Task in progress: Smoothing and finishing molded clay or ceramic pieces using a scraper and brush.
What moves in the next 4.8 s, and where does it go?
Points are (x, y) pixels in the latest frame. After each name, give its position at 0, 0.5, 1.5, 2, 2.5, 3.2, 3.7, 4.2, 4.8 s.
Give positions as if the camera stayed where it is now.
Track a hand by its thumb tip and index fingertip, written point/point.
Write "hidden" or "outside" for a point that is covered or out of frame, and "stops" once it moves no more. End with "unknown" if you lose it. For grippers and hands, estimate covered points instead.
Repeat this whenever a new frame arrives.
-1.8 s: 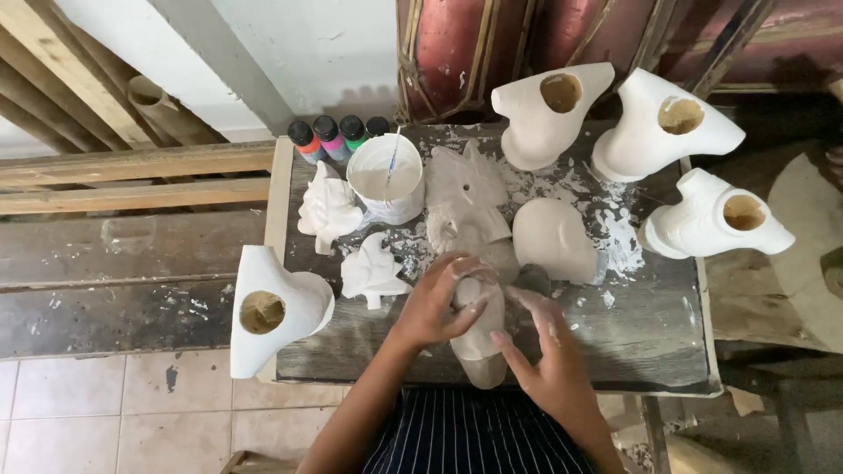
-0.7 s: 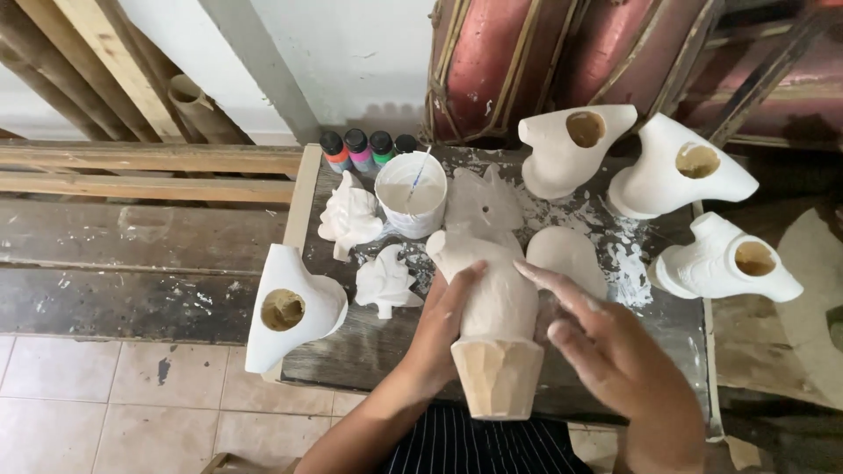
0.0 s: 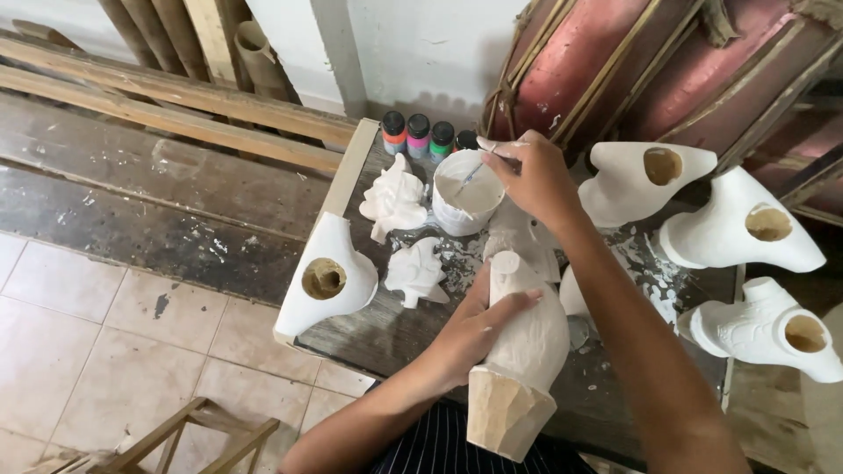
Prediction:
white puppet torso with wooden base: (522, 349) (529, 343) (546, 346) (547, 348) (550, 354) (547, 357) (548, 363) (553, 361) (556, 359)
thin blue and white paintbrush: (479, 167) (585, 167) (657, 285) (659, 296) (657, 308) (662, 306) (666, 311) (670, 321) (669, 337)
left hand: (545, 290)/(508, 251) (564, 279)/(519, 243) (577, 298)/(522, 253) (578, 303)/(523, 255) (581, 316)/(534, 261) (572, 324)/(542, 260) (575, 344)/(554, 262) (583, 340)/(535, 261) (590, 340)/(537, 256)
right hand: (483, 157)/(495, 151) (633, 152)/(610, 154) (727, 282)/(696, 287) (725, 294)/(704, 301) (714, 312)/(698, 310) (726, 314)/(705, 309) (729, 315)/(708, 313) (731, 333)/(711, 320) (731, 349)/(706, 334)

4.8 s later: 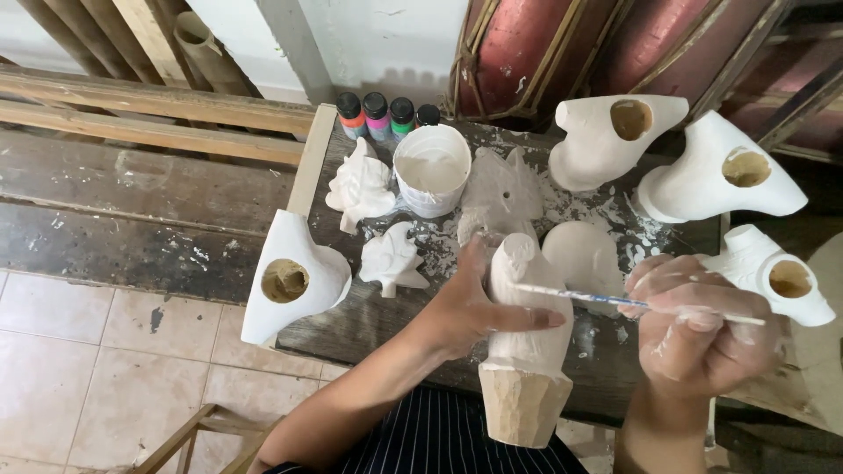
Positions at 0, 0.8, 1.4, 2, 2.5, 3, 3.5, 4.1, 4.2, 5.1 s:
white puppet torso with wooden base: (528, 337) (529, 342) (529, 346) (530, 346) (530, 350) (531, 352) (507, 321) (490, 324) (487, 328) (458, 335)
thin blue and white paintbrush: (637, 303) (670, 298) (689, 304) (686, 281) (691, 280) (694, 283) (616, 156) (588, 139) (596, 141) (717, 368)
left hand: (556, 316)/(505, 231) (559, 326)/(524, 242) (559, 335)/(525, 245) (564, 343)/(481, 228) (563, 340)/(501, 240) (563, 338)/(527, 248) (515, 292)/(528, 264) (452, 274)/(520, 285) (458, 273)/(524, 285) (443, 262)/(482, 271)
right hand: (700, 310)/(677, 296) (751, 303)/(723, 294) (792, 308)/(745, 299) (776, 277)/(744, 275) (783, 277)/(762, 280) (783, 286)/(749, 279) (681, 153)/(663, 160) (648, 129)/(626, 141) (656, 131)/(637, 139) (812, 392)/(769, 382)

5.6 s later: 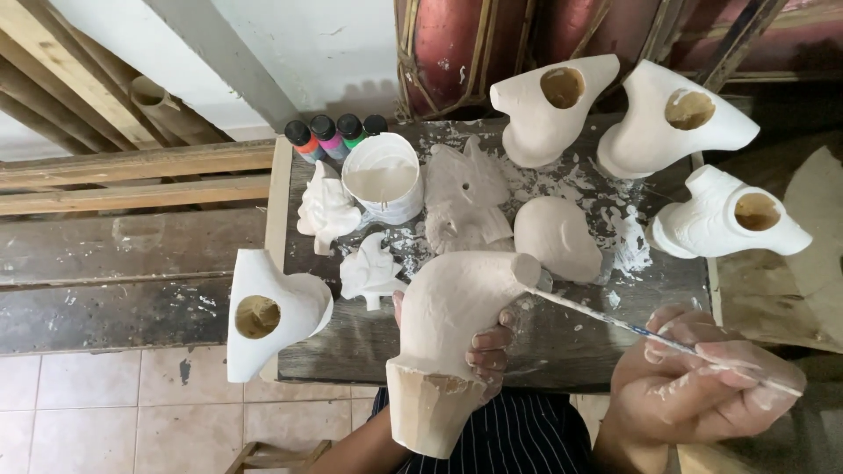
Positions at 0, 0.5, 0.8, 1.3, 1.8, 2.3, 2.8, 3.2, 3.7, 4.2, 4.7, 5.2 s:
white puppet torso with wooden base: (448, 336) (445, 336) (442, 338) (439, 336) (410, 334) (415, 303) (646, 326) (725, 339) (721, 330) (721, 326) stops
thin blue and white paintbrush: (665, 341) (673, 330) (670, 328) (667, 317) (487, 174) (381, 197) stops
left hand: (419, 272)/(459, 268) (422, 283)/(458, 276) (421, 292)/(454, 282) (415, 309)/(447, 296) (448, 337)/(481, 314) (465, 387)/(501, 356) (581, 366)/(596, 288) (672, 369)/(686, 297) (685, 363)/(683, 282) (687, 361)/(686, 282) (654, 316)/(654, 254) (584, 252)/(586, 214)
right hand: (744, 365)/(716, 351) (759, 352)/(727, 339) (744, 342)/(721, 339) (749, 337)/(717, 324) (528, 175)/(509, 171) (519, 283)/(468, 270) (557, 348)/(592, 304) (636, 329)/(669, 345) (668, 341)/(690, 321) (640, 351)/(714, 339) (763, 233)/(780, 182) (639, 182)/(672, 138)

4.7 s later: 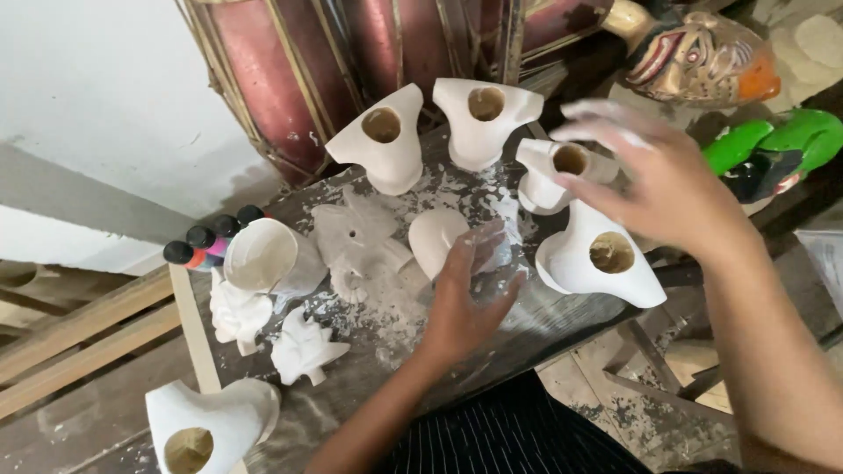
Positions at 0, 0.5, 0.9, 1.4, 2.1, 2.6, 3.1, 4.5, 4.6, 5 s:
white puppet torso with wooden base: (483, 118) (476, 118) (525, 74) (466, 198) (385, 309) (346, 342) (386, 357) (390, 342) (401, 344) (399, 348)
small gray piece of sandpaper: (447, 290) (447, 290) (447, 290) (447, 290) (447, 290) (447, 290) (468, 328) (405, 357) (411, 325) (405, 324)
left hand: (523, 278)/(501, 228) (449, 251)/(437, 220) (442, 251)/(404, 206) (449, 330)/(409, 248) (419, 368)/(390, 301) (322, 354)/(314, 305) (346, 361)/(372, 318) (363, 341)/(375, 311) (379, 342)/(405, 331) (375, 343)/(393, 322)
right hand: (563, 179)/(554, 136) (484, 169)/(495, 123) (564, 117)/(553, 74) (545, 228)/(488, 181) (418, 334)/(373, 302) (458, 315)/(468, 299) (492, 331)/(476, 308) (443, 362)/(410, 359) (451, 338)/(418, 334) (445, 333)/(408, 327)

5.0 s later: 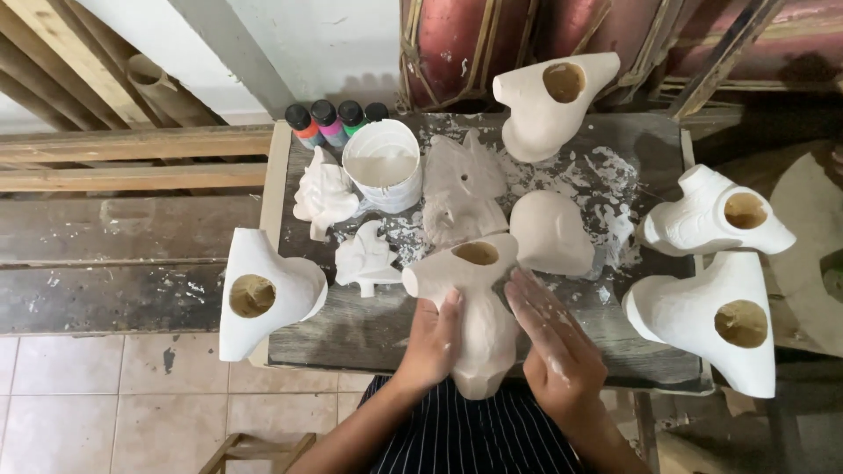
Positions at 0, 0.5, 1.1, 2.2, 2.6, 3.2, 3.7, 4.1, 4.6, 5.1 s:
white puppet torso with wooden base: (472, 305) (463, 286) (460, 259) (448, 220) (426, 225) (418, 238) (419, 247) (422, 250) (430, 252) (471, 256)
small gray piece of sandpaper: (507, 287) (481, 310) (476, 288) (482, 265) (544, 270) (504, 288) (522, 323) (547, 336) (555, 286) (531, 200)
left hand: (454, 289)/(473, 279) (442, 268)/(472, 270) (448, 241)/(468, 281) (419, 198)/(444, 185) (384, 219)/(389, 206) (371, 221)/(373, 215) (377, 225)/(388, 221) (380, 230)/(401, 224) (391, 228)/(418, 226) (448, 252)/(460, 227)
right hand: (542, 315)/(511, 291) (512, 341)/(480, 323) (510, 316)/(480, 303) (509, 289)/(493, 263) (564, 279)/(562, 258) (517, 295)/(504, 283) (533, 311)/(535, 317) (544, 315)/(534, 304) (549, 278)/(542, 262) (532, 227)/(522, 201)

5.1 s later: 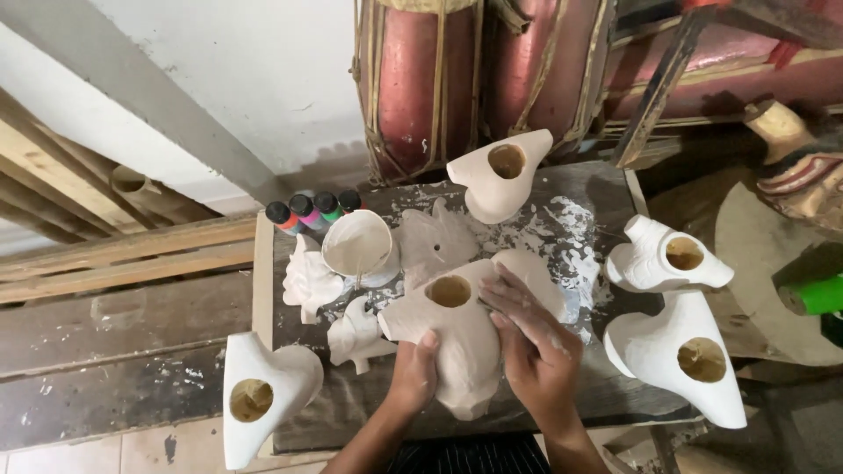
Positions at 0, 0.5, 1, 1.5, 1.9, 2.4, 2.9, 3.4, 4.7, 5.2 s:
white puppet torso with wooden base: (454, 329) (472, 320) (491, 321) (492, 316) (488, 326) (482, 332) (481, 333) (485, 340) (478, 335) (476, 334)
small gray piece of sandpaper: (493, 292) (520, 290) (505, 310) (499, 307) (496, 298) (492, 364) (486, 343) (488, 287) (486, 313) (477, 358)
left hand: (431, 333)/(441, 300) (504, 377)/(469, 267) (517, 333)/(472, 254) (485, 332)/(457, 272) (469, 327)/(461, 282) (465, 337)/(456, 285) (482, 338)/(454, 285) (476, 353)/(463, 292) (451, 354)/(457, 297) (466, 342)/(454, 294)
right hand: (498, 314)/(486, 293) (530, 319)/(517, 304) (525, 337)/(502, 308) (513, 334)/(503, 322) (518, 303)/(506, 293) (515, 373)/(482, 361) (501, 349)/(482, 341) (504, 292)/(482, 286) (501, 328)/(478, 330) (493, 369)/(468, 370)

